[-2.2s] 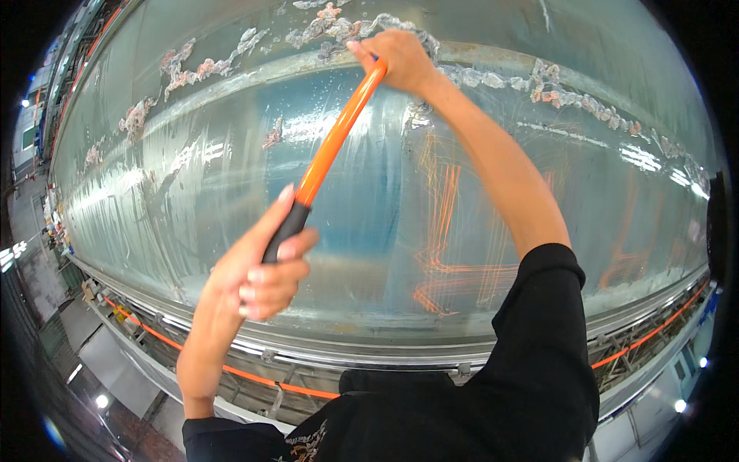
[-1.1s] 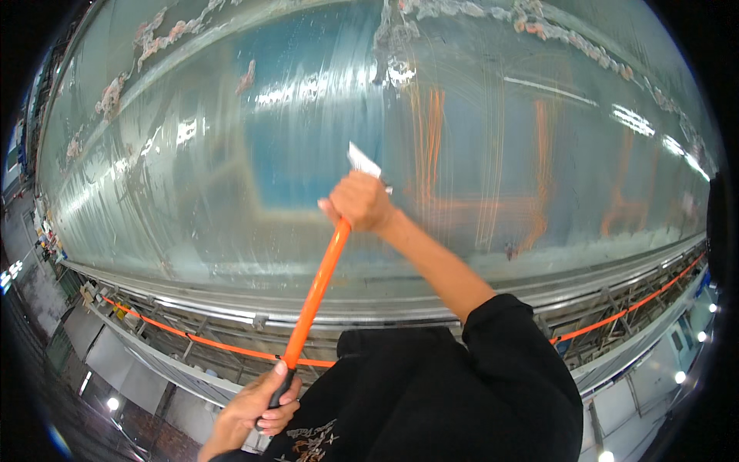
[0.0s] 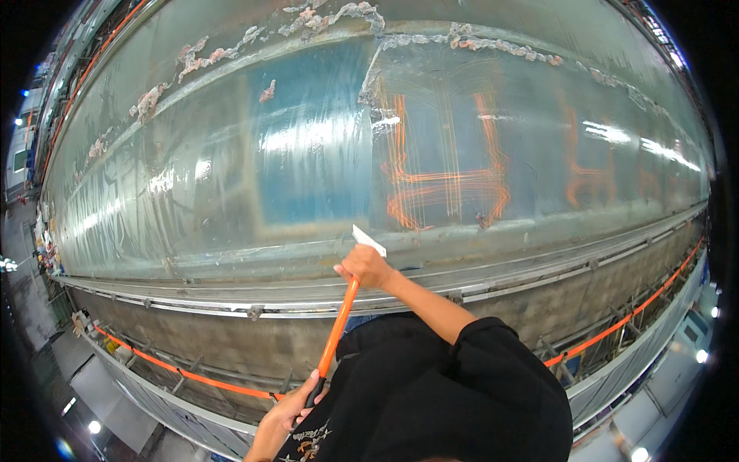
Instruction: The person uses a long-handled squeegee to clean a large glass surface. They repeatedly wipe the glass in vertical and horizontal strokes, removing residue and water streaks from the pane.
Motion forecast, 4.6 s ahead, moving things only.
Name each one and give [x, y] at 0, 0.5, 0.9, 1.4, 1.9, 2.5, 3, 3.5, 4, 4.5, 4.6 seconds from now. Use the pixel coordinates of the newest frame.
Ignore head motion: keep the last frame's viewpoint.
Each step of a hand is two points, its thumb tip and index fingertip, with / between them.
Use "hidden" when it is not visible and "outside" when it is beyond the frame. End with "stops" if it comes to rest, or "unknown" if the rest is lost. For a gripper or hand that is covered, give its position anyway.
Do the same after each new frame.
long orange-handled scraper with black grip: [338, 327] [322, 123] [324, 202] [347, 325] [333, 113] [324, 329] [346, 210] [328, 204] [349, 314] [335, 120] [332, 84]
left hand: [312, 373]/[315, 405] [268, 161]/[271, 193] [286, 258]/[292, 294] [319, 375]/[326, 405] [286, 145]/[287, 171] [296, 375]/[302, 407] [305, 268]/[308, 311] [287, 256]/[288, 295] [314, 364]/[315, 400] [284, 144]/[281, 182] [295, 101]/[295, 124]
right hand: [338, 268]/[356, 272] [325, 85]/[343, 93] [322, 157]/[339, 161] [343, 273]/[361, 276] [337, 69]/[353, 78] [319, 279]/[337, 280] [340, 159]/[363, 165] [330, 158]/[340, 161] [349, 259]/[366, 263] [344, 77]/[363, 88] [351, 41]/[367, 52]

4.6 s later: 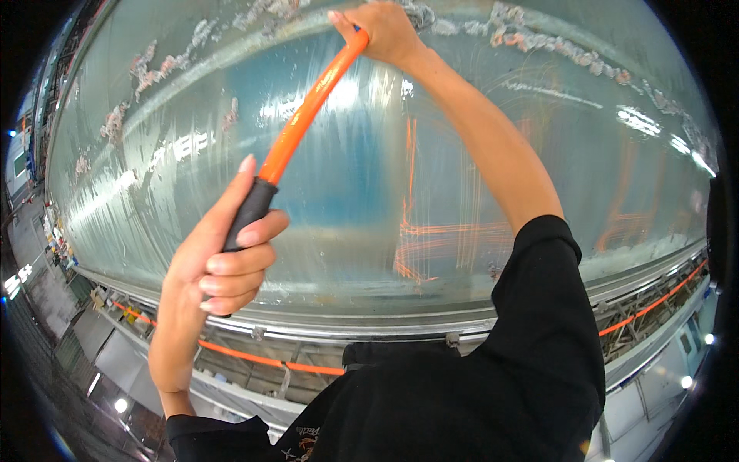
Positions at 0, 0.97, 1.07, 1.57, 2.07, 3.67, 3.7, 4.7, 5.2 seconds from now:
long orange-handled scraper with black grip: [299, 122] [350, 330] [349, 287] [330, 227] [365, 365] [362, 315] [359, 284] [379, 367] [370, 195]
left hand: [241, 177]/[240, 248] [317, 393]/[316, 432] [305, 364]/[308, 415] [286, 302]/[298, 355] [340, 405]/[354, 421] [324, 383]/[330, 426] [316, 369]/[324, 418] [351, 405]/[362, 424] [305, 274]/[315, 349]
right hand: [333, 29]/[360, 40] [350, 256]/[374, 262] [347, 200]/[375, 210] [329, 145]/[351, 146] [362, 310]/[382, 312] [358, 228]/[385, 235] [356, 200]/[384, 209] [374, 313]/[394, 315] [377, 91]/[403, 104]

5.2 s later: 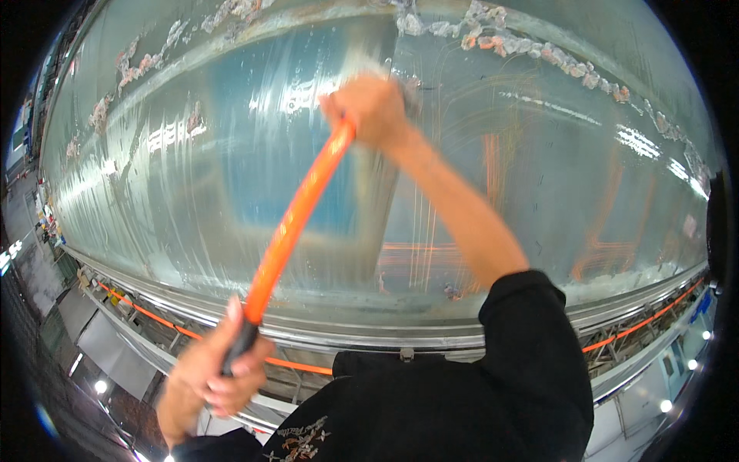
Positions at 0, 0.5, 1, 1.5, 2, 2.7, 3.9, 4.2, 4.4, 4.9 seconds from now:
long orange-handled scraper with black grip: [296, 216] [316, 339] [338, 366] [333, 99] [319, 356] [353, 200] [334, 351] [335, 196] [334, 181] [337, 381]
left hand: [227, 293]/[232, 364] [291, 382]/[298, 413] [314, 409]/[322, 433] [264, 163]/[256, 253] [296, 396]/[305, 424] [296, 285]/[305, 354] [294, 410]/[296, 450] [259, 256]/[265, 347] [278, 235]/[288, 315] [314, 411]/[323, 431]
right hand: [322, 99]/[352, 113] [317, 264]/[333, 263] [331, 307]/[353, 309] [370, 4]/[390, 19] [311, 295]/[330, 293] [353, 92]/[382, 103] [336, 276]/[365, 279] [371, 78]/[396, 89] [367, 71]/[384, 77] [329, 337]/[349, 334]

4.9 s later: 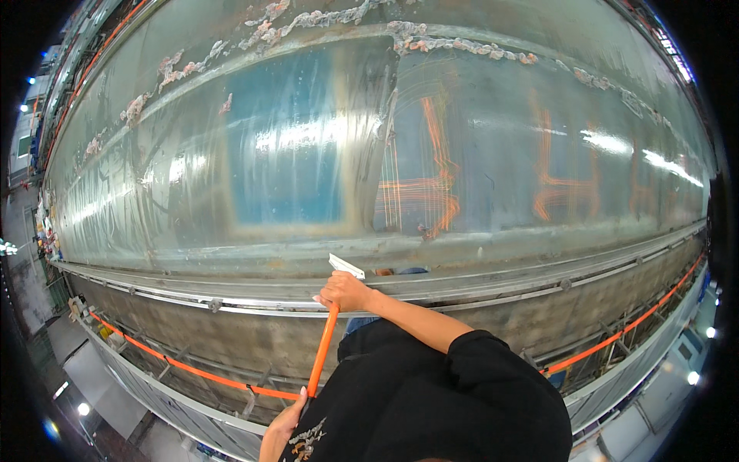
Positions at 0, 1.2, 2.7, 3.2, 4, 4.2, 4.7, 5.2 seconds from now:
long orange-handled scraper with black grip: [324, 345] [329, 346] [345, 319] [355, 118] [350, 320] [349, 258] [378, 102] [344, 343]
left hand: [300, 384]/[309, 409] [302, 386]/[306, 415] [315, 366]/[317, 400] [311, 144]/[310, 179] [319, 364]/[327, 384] [313, 305]/[309, 352] [347, 118]/[360, 147] [320, 382]/[329, 411]
right hand: [318, 296]/[337, 295] [327, 301]/[342, 300] [340, 268]/[361, 271] [365, 68]/[383, 78] [351, 264]/[370, 268] [351, 202]/[371, 210] [376, 54]/[390, 65] [337, 292]/[355, 292]

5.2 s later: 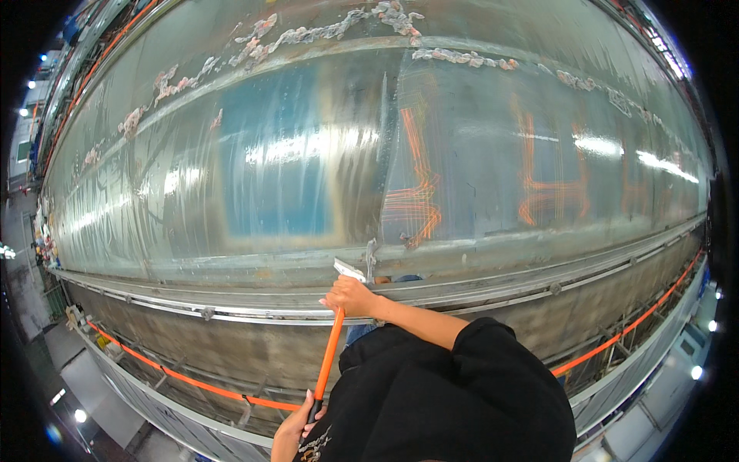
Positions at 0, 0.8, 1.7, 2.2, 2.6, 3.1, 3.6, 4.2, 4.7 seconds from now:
long orange-handled scraper with black grip: [330, 350] [359, 116] [317, 297] [345, 142] [310, 319] [325, 222] [327, 215] [289, 306] [344, 125]
left hand: [308, 388]/[317, 417] [327, 135]/[339, 162] [284, 352]/[293, 381] [308, 184]/[322, 212] [284, 367]/[294, 394] [281, 274]/[290, 311] [281, 275]/[291, 317] [253, 370]/[265, 396] [310, 149]/[322, 176]
right hand: [323, 301]/[341, 300] [356, 75]/[372, 81] [313, 262]/[335, 258] [337, 108]/[354, 116] [302, 274]/[323, 277] [321, 169]/[338, 178] [324, 168]/[341, 180] [279, 270]/[297, 269] [344, 73]/[360, 82]

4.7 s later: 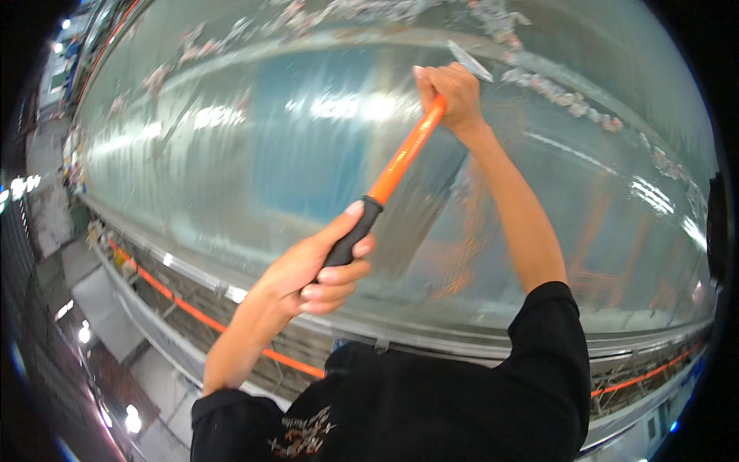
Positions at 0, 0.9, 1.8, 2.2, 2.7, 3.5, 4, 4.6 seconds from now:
long orange-handled scraper with black grip: [395, 169] [293, 295] [246, 264] [322, 302] [277, 294] hidden hidden [412, 358]
left hand: [342, 207]/[348, 257] [241, 302]/[242, 307] [201, 283]/[217, 284] [270, 344]/[276, 315] [229, 317]/[237, 314] outside outside [292, 295]/[290, 290]
right hand: [412, 75]/[431, 94] [331, 278]/[336, 280] [273, 233]/[284, 233] [361, 266]/[371, 271] [315, 269]/[320, 267] [375, 388]/[378, 387] [379, 378]/[382, 375] [398, 364]/[401, 363]

